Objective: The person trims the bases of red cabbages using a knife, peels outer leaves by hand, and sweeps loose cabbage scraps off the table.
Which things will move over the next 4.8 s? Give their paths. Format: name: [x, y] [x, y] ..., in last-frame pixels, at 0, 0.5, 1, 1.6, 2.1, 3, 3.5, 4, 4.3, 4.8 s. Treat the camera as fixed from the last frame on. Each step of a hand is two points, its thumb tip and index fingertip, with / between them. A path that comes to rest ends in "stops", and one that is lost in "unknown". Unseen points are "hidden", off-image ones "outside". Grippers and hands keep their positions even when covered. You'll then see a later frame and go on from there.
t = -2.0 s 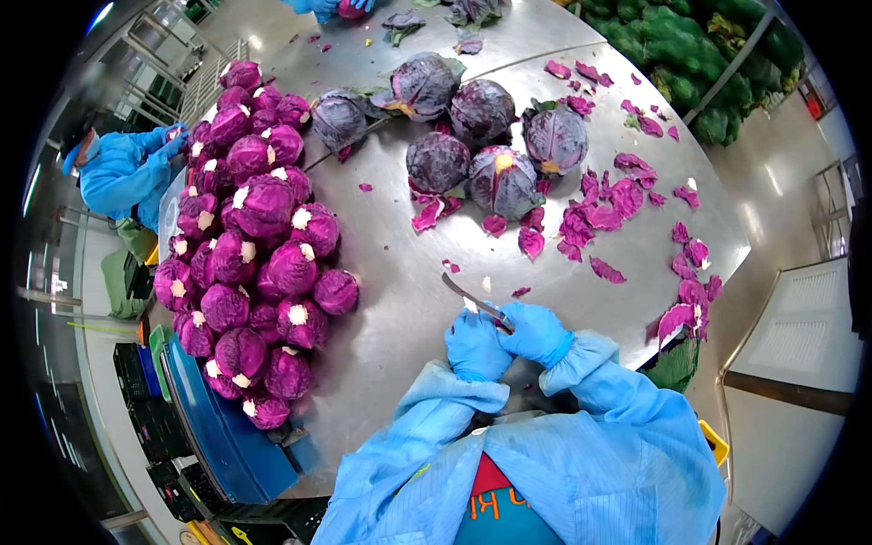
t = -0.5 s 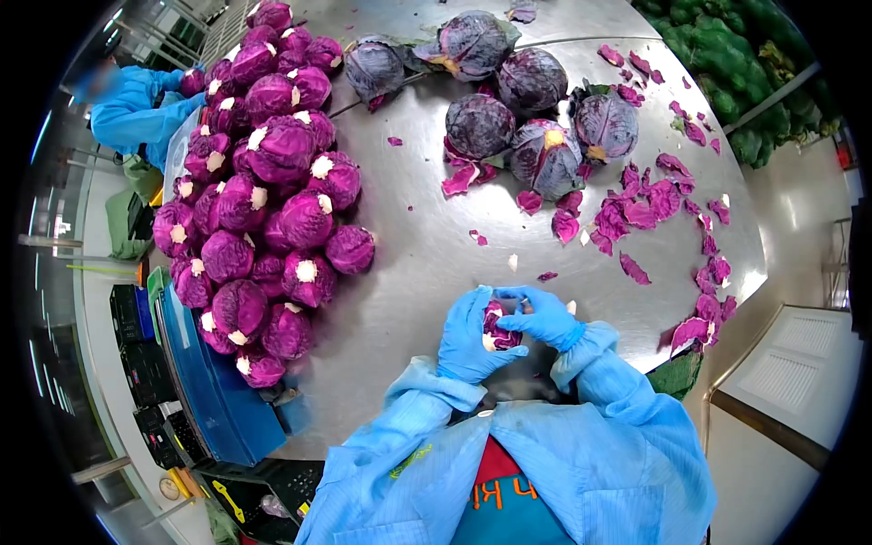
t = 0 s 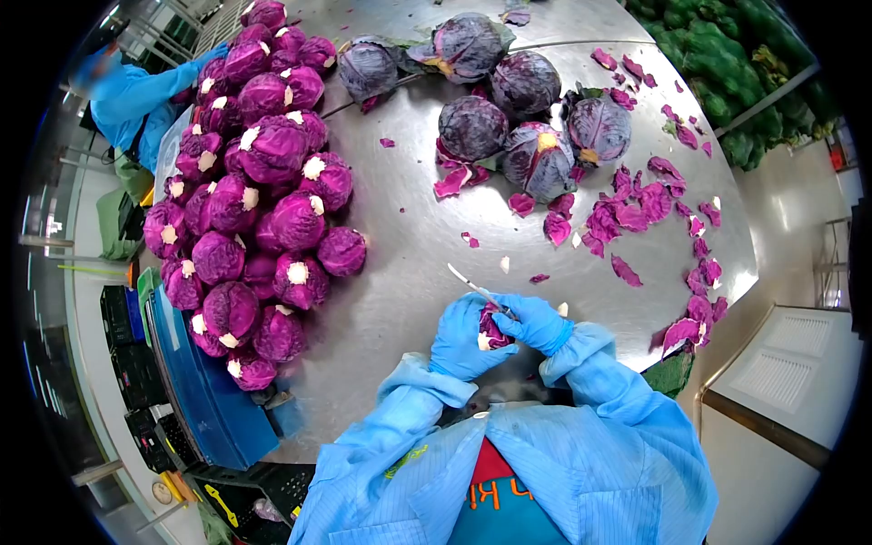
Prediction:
red cabbage: [490, 328] [475, 332] [478, 336] [463, 349] [451, 346] [456, 353] [458, 357] [454, 352] [463, 344] [454, 328]
curved knife: [484, 293] [610, 240] [494, 290] [553, 256] [468, 300] [515, 230] [455, 328] [581, 233] [498, 311] [551, 292]
purple cabbage leaf: hidden hidden hidden [539, 280] [538, 283] [538, 283] [538, 283] [577, 304] [594, 315] [594, 315]
bunch of cabbage scraps: hidden hidden hidden hidden hidden hidden hidden [563, 237] [581, 250] [581, 250]
left hand: [513, 347]/[493, 303] [493, 353]/[469, 296] [494, 358]/[476, 304] [472, 378]/[458, 327] [443, 367]/[419, 323] unknown
right hand: [494, 322]/[488, 299] [594, 263]/[605, 243] [487, 308]/[484, 313] [545, 278]/[548, 262] [472, 336]/[466, 309] [506, 260]/[515, 234] [481, 337]/[471, 322] [567, 243]/[576, 237] [483, 330]/[474, 303] [544, 323]/[535, 323]

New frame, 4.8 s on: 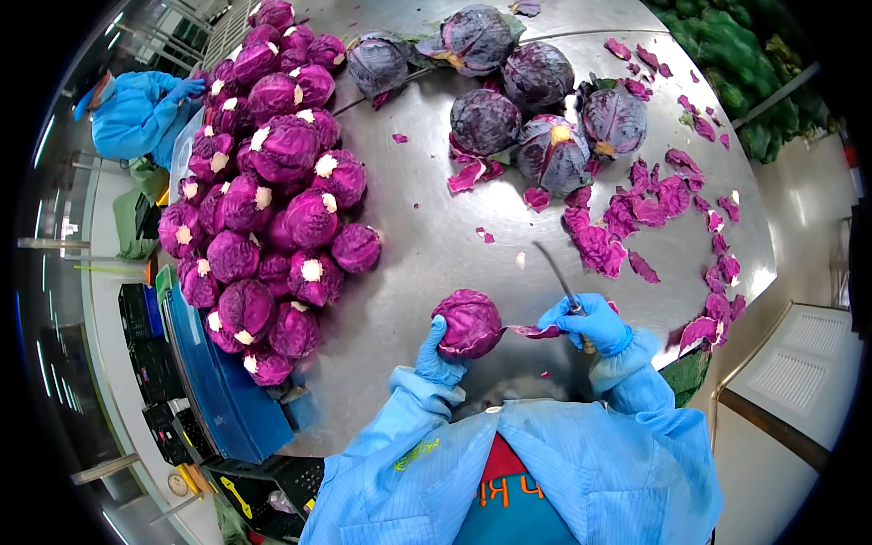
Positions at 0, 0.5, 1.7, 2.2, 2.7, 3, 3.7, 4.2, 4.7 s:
red cabbage: [467, 324] [491, 312] [496, 304] [499, 307] [518, 306] [518, 297] [501, 303] [512, 304] [488, 295]
curved knife: [565, 289] [514, 301] [505, 275] [511, 281] [518, 277] [506, 349] [528, 287] [623, 257] [638, 252]
left hand: [438, 316]/[460, 305] [497, 329]/[466, 297] [515, 329]/[468, 290] [515, 336]/[481, 280] [533, 320]/[522, 288] [536, 321]/[499, 277] [511, 325]/[492, 286] [491, 306]/[509, 287] [446, 310]/[498, 265]
right hand: [558, 321]/[550, 320] [511, 338]/[519, 285] [509, 310]/[511, 276] [517, 325]/[524, 299] [530, 323]/[537, 301] [537, 388]/[526, 365] [526, 317]/[529, 283] [570, 301]/[573, 278] [618, 254]/[636, 225]

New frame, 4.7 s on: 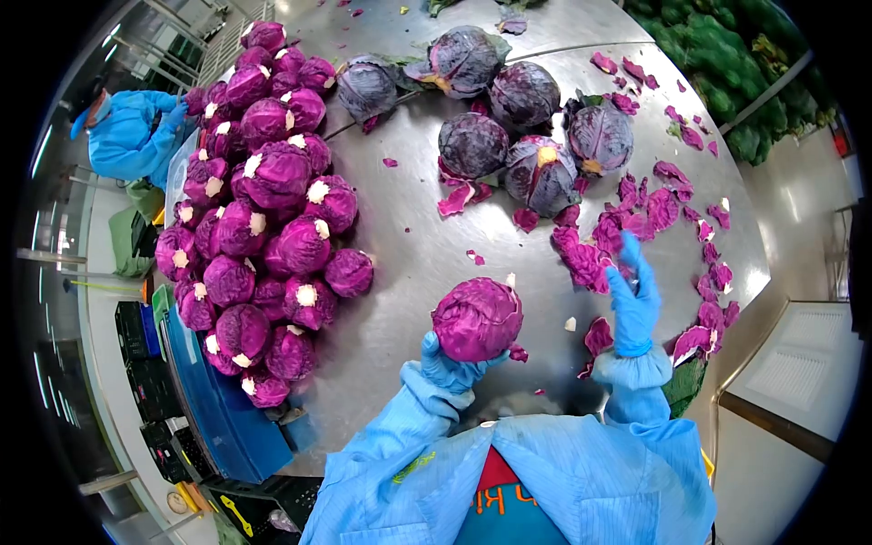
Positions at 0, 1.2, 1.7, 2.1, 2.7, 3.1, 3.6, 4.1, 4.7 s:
red cabbage: [477, 319] [422, 347] [424, 367] [453, 357] [424, 343] [481, 312] [490, 351] [478, 334] [490, 329]
curved knife: [625, 270] [522, 336] [606, 290] [567, 312] [526, 326] [534, 286] [514, 323] [497, 345] [504, 340]
purple cabbage leaf: [598, 335] [598, 335] [630, 323] [639, 321] stops
bunch of cabbage scraps: [585, 262] [585, 262] [623, 243] [630, 247] stops
left hand: [435, 335]/[487, 289] [383, 342]/[442, 309] [403, 336]/[443, 324] [432, 342]/[461, 320] [404, 331]/[457, 323] [474, 380]/[454, 309] [503, 381]/[474, 317] [498, 353]/[454, 309] [509, 349]/[470, 316]
right hand: [606, 272]/[623, 243] [502, 332]/[496, 315] [599, 272]/[605, 255] [550, 306]/[547, 294] [504, 328]/[503, 307] [519, 321]/[508, 287] [517, 328]/[504, 349] [511, 364]/[526, 359] [517, 359]/[530, 360]

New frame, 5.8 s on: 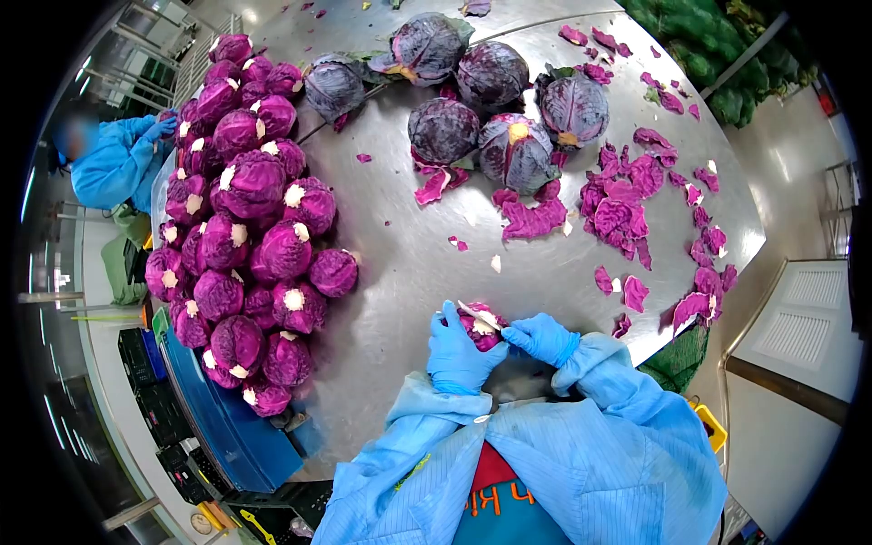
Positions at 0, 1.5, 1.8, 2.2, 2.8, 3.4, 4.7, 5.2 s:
red cabbage: [478, 328] [465, 331] [457, 337] [450, 340] [448, 342] [448, 339] [489, 340] [507, 344]
curved knife: [488, 322] [486, 307] [467, 334] [453, 341] [445, 345] [441, 330] [501, 300] [493, 311]
left hand: [502, 346]/[446, 306] [486, 354]/[439, 306] [476, 361]/[438, 308] [467, 366]/[431, 312] [465, 367]/[430, 314] [466, 363]/[426, 314] [505, 361]/[474, 317] [514, 355]/[497, 305]
right hand: [502, 332]/[509, 345] [505, 321]/[513, 315] [483, 339]/[492, 339] [463, 340]/[482, 340] [463, 346]/[478, 341] [458, 335]/[478, 338] [494, 334]/[513, 338] [518, 332]/[528, 325]

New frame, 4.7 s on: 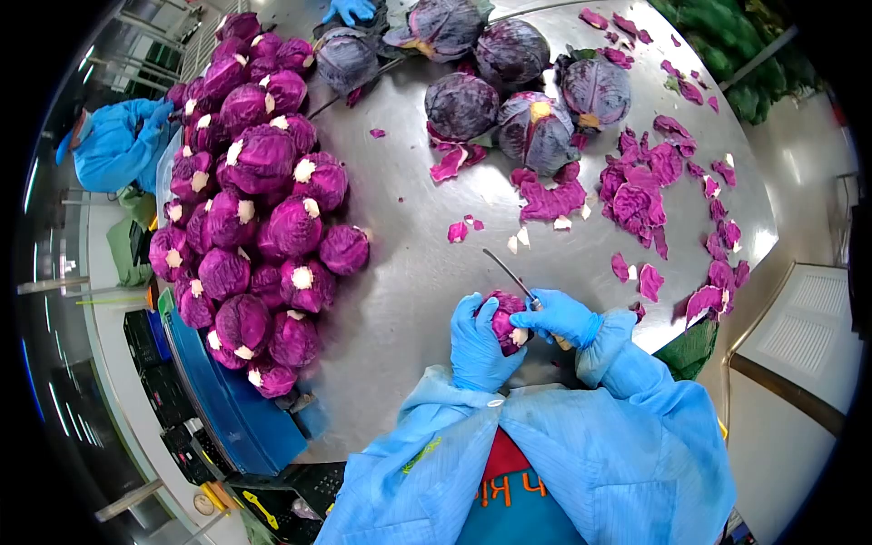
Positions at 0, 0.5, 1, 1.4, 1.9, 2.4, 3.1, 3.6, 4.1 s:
red cabbage: [504, 323] [523, 328] [522, 321] [520, 316] [522, 318] [521, 317] [520, 317] [514, 320] [488, 328]
curved knife: [518, 282] [509, 293] [540, 296] [515, 273] [540, 264] [547, 278] [504, 248] [490, 255] [626, 234]
curled purple cabbage leaf: hidden hidden hidden hidden hidden hidden hidden [497, 270] [607, 260]
left hand: [519, 346]/[491, 299] [529, 339]/[514, 287] [526, 333]/[511, 281] [528, 340]/[517, 295] [530, 335]/[508, 281] [533, 336]/[502, 278] [527, 335]/[505, 278] [523, 339]/[496, 279] [503, 355]/[468, 302]
right hand: [510, 318]/[529, 322] [534, 316]/[544, 309] [520, 317]/[525, 284] [524, 302]/[532, 291] [534, 283]/[546, 257] [547, 300]/[552, 296] [514, 275]/[521, 268] [502, 281]/[510, 271] [613, 258]/[631, 240]

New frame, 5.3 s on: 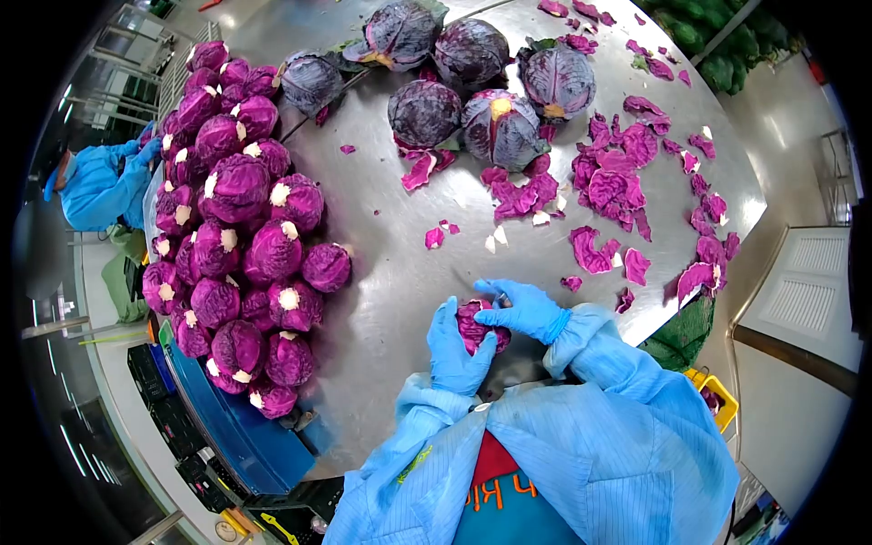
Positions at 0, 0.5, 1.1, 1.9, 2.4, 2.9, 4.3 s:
red cabbage: [481, 327] [480, 343] [467, 355] [485, 323] [478, 311] [464, 316] [452, 315]
curved knife: [500, 300] [521, 292] [469, 297] [490, 300] [496, 341] [474, 311] [612, 234]
left hand: [497, 342]/[448, 302] [495, 371]/[452, 313] [486, 378]/[441, 326] [505, 351]/[460, 291] [496, 334]/[450, 290] [481, 342]/[463, 291] [410, 330]/[462, 277]
right hand: [480, 314]/[481, 282] [512, 299]/[518, 291] [471, 326]/[460, 313] [494, 346]/[498, 303] [507, 371]/[516, 349] [498, 328]/[477, 300] [592, 234]/[599, 208]

